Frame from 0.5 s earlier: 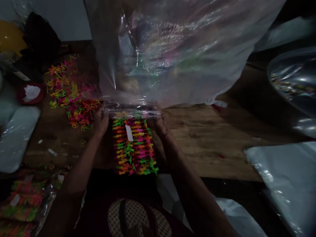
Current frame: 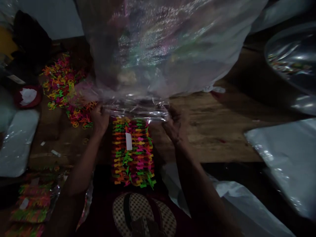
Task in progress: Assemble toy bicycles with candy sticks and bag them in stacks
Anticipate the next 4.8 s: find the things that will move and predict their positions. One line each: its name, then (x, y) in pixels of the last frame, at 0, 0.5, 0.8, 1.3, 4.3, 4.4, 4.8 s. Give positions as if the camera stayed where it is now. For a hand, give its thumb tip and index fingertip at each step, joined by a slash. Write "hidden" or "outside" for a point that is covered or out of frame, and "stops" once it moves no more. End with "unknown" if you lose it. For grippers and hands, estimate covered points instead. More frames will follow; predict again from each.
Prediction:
clear plastic bag: (132, 104) (138, 91) (137, 92) (137, 96) (127, 118) (125, 120) (126, 117)
stack of colorful toy bicycles: (132, 153) (132, 153) (132, 153) (132, 153) (138, 160) (137, 160) (136, 156)
left hand: (108, 107)/(110, 107) (113, 94)/(109, 98) (118, 100)/(114, 105) (119, 97)/(118, 110) (121, 137)/(120, 143) (118, 149)/(117, 153) (114, 143)/(115, 142)
right hand: (161, 108)/(160, 109) (159, 97)/(158, 103) (157, 102)/(156, 109) unknown

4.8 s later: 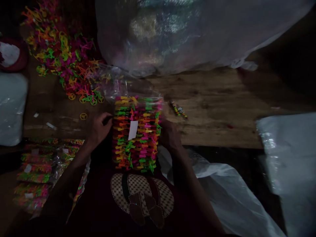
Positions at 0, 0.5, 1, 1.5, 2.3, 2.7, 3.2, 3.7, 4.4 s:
clear plastic bag: (129, 91) (131, 88) (127, 88) (123, 90) (123, 93) (124, 91) (125, 89) (128, 92) (128, 91)
small white paper label: (133, 130) (133, 130) (133, 130) (133, 130) (136, 127) (134, 124) (136, 124) stops
left hand: (113, 120)/(114, 119) (116, 109)/(115, 107) (114, 104)/(106, 101) (112, 129)/(114, 127) (124, 122)/(126, 121) (127, 123)/(129, 121) (127, 125)/(125, 122) (110, 128)/(106, 118) (112, 125)/(114, 124)
right hand: (147, 127)/(145, 127) (152, 123)/(153, 117) (160, 117)/(161, 117) (159, 131)/(159, 137) (144, 128)/(142, 132) (141, 122)/(143, 123) (150, 125)/(154, 126) (164, 131)/(157, 118) (154, 126)/(152, 134)

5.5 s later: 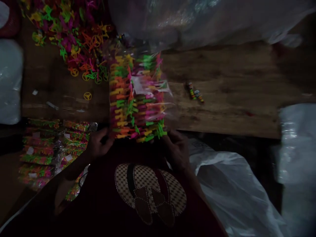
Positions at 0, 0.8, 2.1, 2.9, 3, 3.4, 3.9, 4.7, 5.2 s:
clear plastic bag: (139, 91) (146, 94) (155, 79) (149, 77) (147, 76) (144, 72) (144, 87) (143, 85) (143, 89)
stack of colorful toy bicycles: (138, 99) (147, 102) (166, 86) (160, 82) (157, 81) (150, 78) (150, 96) (145, 95) (146, 98)
small white paper label: (140, 85) (149, 91) (171, 82) (161, 73) (159, 72) (152, 70) (152, 82) (145, 80) (145, 85)
left hand: (113, 136)/(115, 135) (125, 138)/(121, 135) (148, 121)/(165, 113) (151, 123)/(169, 111) (151, 125)/(167, 112) (153, 120)/(160, 110) (126, 123)/(122, 107) (134, 115)/(133, 112) (141, 131)/(146, 112)
right hand: (158, 131)/(157, 139) (140, 148)/(132, 145) (147, 132)/(144, 133) (151, 115)/(148, 114) (152, 116)/(148, 116) (151, 114)/(149, 114) (168, 126)/(163, 122) (183, 110)/(178, 109) (150, 127)/(161, 119)

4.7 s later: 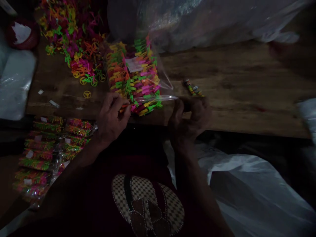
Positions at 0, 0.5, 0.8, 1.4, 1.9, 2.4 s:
clear plastic bag: (136, 76) (136, 79) (136, 78) (136, 77) (132, 80) (128, 82)
stack of colorful toy bicycles: (134, 78) (134, 81) (134, 80) (135, 78) (132, 83) (128, 84)
small white paper label: (134, 65) (133, 68) (134, 67) (133, 65) (131, 67) (125, 66)
left hand: (128, 105)/(128, 104) (135, 121)/(140, 102) (135, 116)/(139, 103) (134, 119)/(137, 97) (122, 119)/(116, 110) (116, 113)/(109, 100)
right hand: (178, 100)/(174, 101) (146, 121)/(156, 109) (144, 120)/(159, 100) (149, 121)/(164, 102) (160, 109)/(160, 111) (165, 99)/(164, 86)

